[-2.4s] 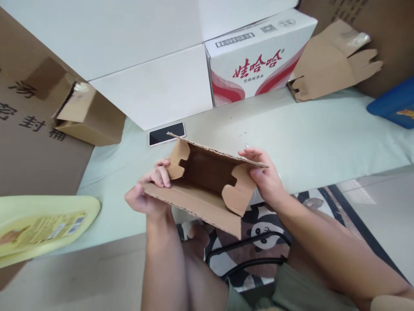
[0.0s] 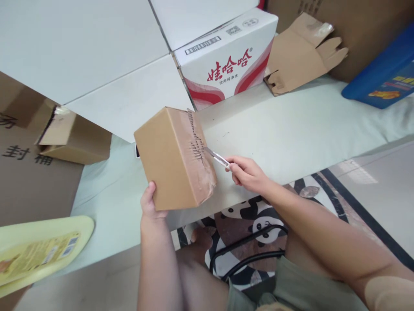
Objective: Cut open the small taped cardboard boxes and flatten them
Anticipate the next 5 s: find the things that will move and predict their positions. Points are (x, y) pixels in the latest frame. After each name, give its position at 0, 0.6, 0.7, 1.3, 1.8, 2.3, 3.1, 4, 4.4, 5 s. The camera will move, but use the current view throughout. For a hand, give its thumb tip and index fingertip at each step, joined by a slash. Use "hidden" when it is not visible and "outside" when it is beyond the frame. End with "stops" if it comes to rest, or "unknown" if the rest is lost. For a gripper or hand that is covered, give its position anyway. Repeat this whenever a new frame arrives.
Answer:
left hand: (152, 180)/(160, 175) (149, 184)/(158, 177) (147, 184)/(158, 177) (151, 184)/(160, 178) (152, 184)/(159, 178) (152, 184)/(160, 177) (157, 182)/(164, 177) (160, 180)/(167, 176) (158, 181)/(165, 177) (162, 183)/(163, 174)
right hand: (228, 165)/(219, 167) (225, 164)/(213, 159) (225, 165)/(212, 160) (226, 165)/(213, 159) (224, 167)/(211, 160) (225, 167)/(211, 161) (225, 168)/(215, 165) (225, 172)/(219, 170) (227, 170)/(220, 167) (229, 169)/(224, 166)

